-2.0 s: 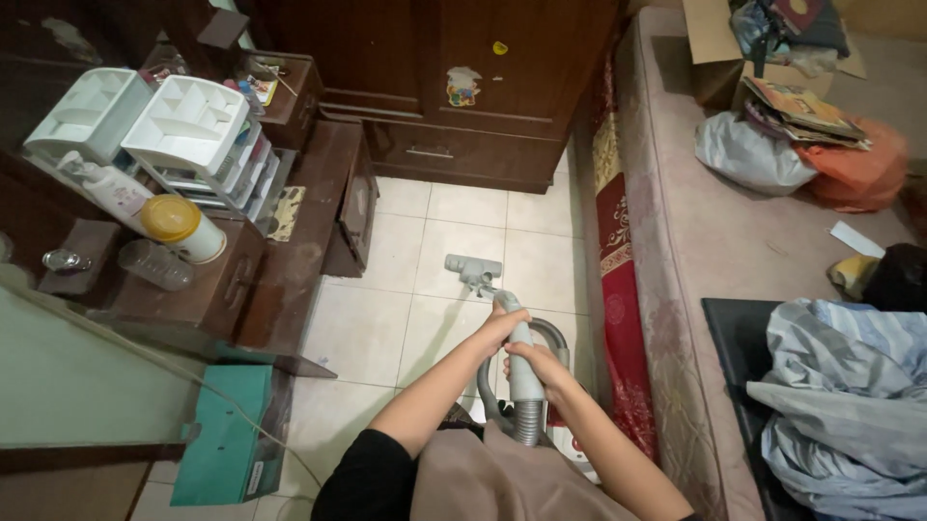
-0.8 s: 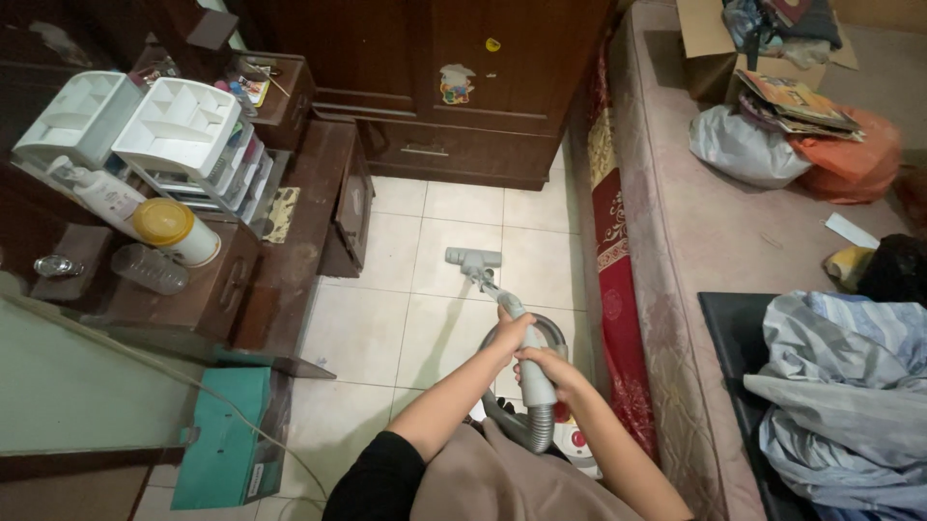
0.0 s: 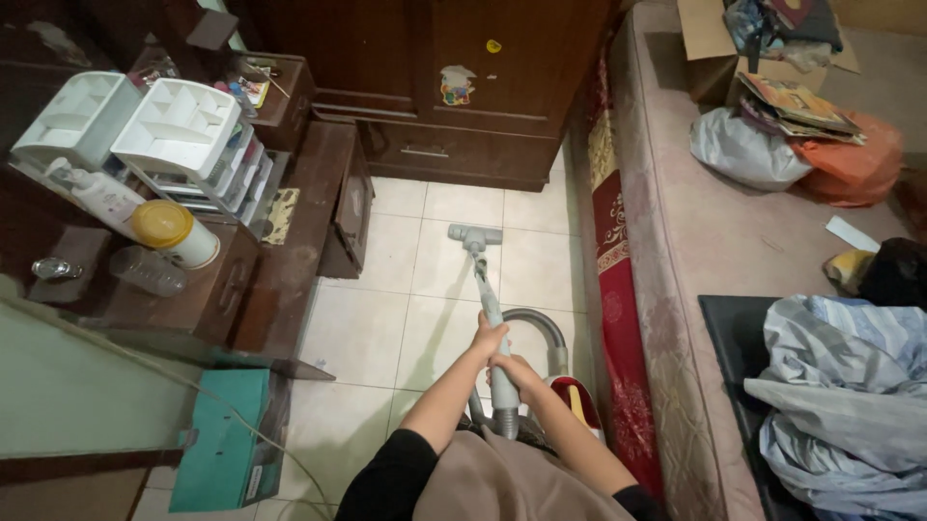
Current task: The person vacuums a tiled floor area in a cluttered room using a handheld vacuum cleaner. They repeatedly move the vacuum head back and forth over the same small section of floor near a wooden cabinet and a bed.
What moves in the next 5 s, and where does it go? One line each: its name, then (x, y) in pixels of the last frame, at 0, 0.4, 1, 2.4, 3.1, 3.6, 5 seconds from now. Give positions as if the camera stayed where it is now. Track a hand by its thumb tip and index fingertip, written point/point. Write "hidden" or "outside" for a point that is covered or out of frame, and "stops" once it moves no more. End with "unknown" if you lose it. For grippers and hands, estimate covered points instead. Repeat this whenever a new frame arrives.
left hand: (511, 322)/(485, 307) (521, 327)/(496, 312) (509, 310)/(489, 292) (522, 303)/(502, 293) (518, 299)/(493, 282) (520, 301)/(487, 286) (514, 296)/(480, 287)
right hand: (485, 363)/(485, 365) (494, 369)/(496, 372) (485, 350)/(484, 352) (500, 346)/(499, 343) (497, 340)/(496, 339) (504, 345)/(503, 344) (498, 342)/(495, 345)

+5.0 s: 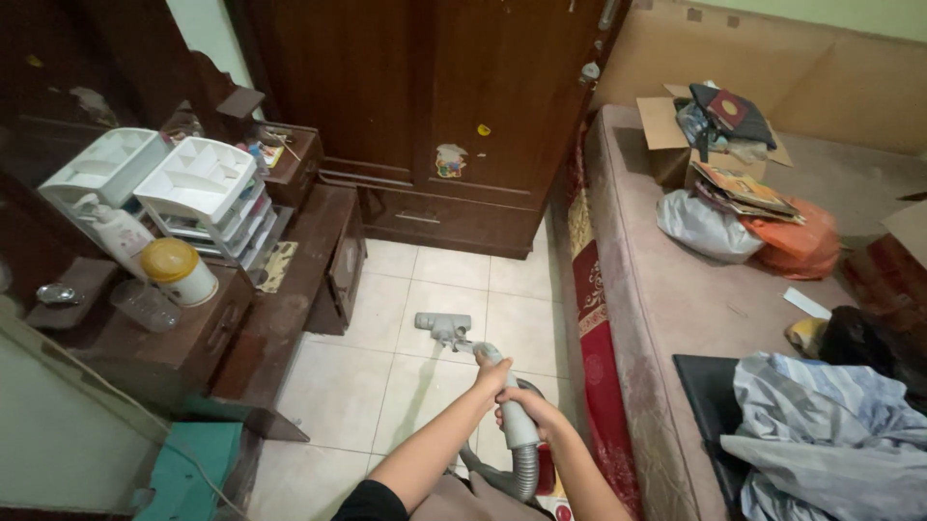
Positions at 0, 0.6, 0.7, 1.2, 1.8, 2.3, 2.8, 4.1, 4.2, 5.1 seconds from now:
vacuum cleaner with grey wand and hose: (490, 355) (476, 348) (476, 348) (486, 351) (471, 350) (489, 350) (466, 346) (474, 347) (480, 345) (479, 367)
left hand: (511, 356)/(477, 348) (496, 356)/(467, 343) (495, 355)/(465, 343) (506, 355)/(475, 346) (490, 355)/(463, 341) (510, 353)/(476, 345) (487, 353)/(461, 338) (494, 352)/(472, 346) (502, 346)/(480, 343) (502, 355)/(482, 353)
right hand: (497, 398)/(494, 402) (478, 398)/(477, 399) (477, 395)/(476, 396) (489, 393)/(489, 397) (470, 397)/(468, 400) (494, 393)/(492, 395) (463, 396)/(460, 396) (476, 395)/(474, 397) (486, 390)/(484, 392) (468, 401)/(471, 400)

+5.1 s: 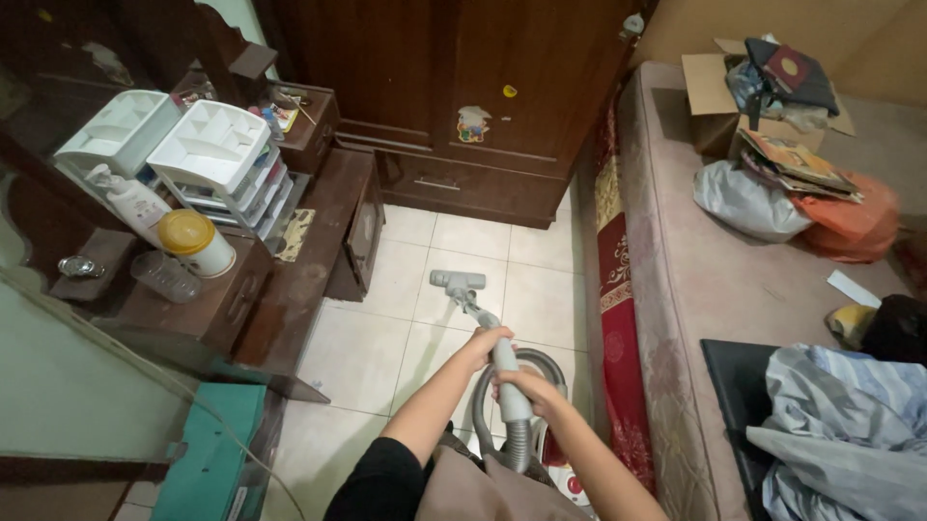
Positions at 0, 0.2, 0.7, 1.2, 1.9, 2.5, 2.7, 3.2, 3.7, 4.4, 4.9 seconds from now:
vacuum cleaner with grey wand and hose: (500, 344) (499, 331) (497, 324) (502, 329) (506, 331) (497, 333) (509, 346) (506, 348) (492, 330) (476, 334) (482, 336)
left hand: (524, 333)/(503, 329) (533, 341)/(506, 334) (520, 329)/(491, 310) (524, 341)/(493, 319) (526, 340)/(500, 318) (520, 341)/(492, 321) (529, 356)/(497, 335) (527, 359)/(496, 339) (519, 341)/(487, 322) (503, 345)/(473, 328) (507, 346)/(473, 328)
right hand: (489, 380)/(492, 378) (500, 390)/(502, 391) (490, 375)/(492, 374) (495, 370)/(501, 376) (505, 377)/(506, 376) (498, 382)/(500, 385) (516, 398)/(516, 403) (514, 403)/(514, 403) (491, 379)/(492, 383) (475, 386)/(475, 387) (485, 386)/(487, 388)

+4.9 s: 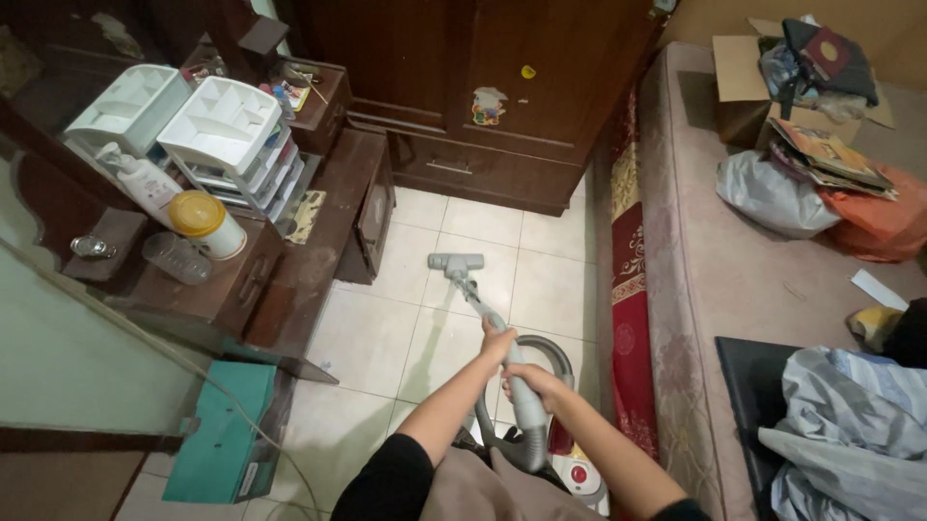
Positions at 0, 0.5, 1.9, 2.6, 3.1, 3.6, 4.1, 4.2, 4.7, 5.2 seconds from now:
vacuum cleaner with grey wand and hose: (497, 323) (530, 358) (506, 359) (496, 342) (532, 355) (535, 349) (551, 359) (550, 357) (542, 340) (551, 334)
left hand: (522, 333)/(487, 314) (550, 367)/(513, 350) (525, 369)/(491, 352) (529, 350)/(484, 333) (553, 367)/(511, 344) (556, 361)/(515, 337) (578, 380)/(556, 360) (570, 370)/(531, 340) (575, 359)/(539, 331) (571, 348)/(547, 324)
right hand: (499, 374)/(501, 376) (551, 421)/(550, 427) (527, 421)/(530, 423) (509, 397)/(510, 395) (545, 410)/(543, 409) (545, 404)/(549, 412) (562, 418)/(561, 420) (556, 410)/(553, 410) (534, 389)/(536, 392) (536, 374)/(539, 379)

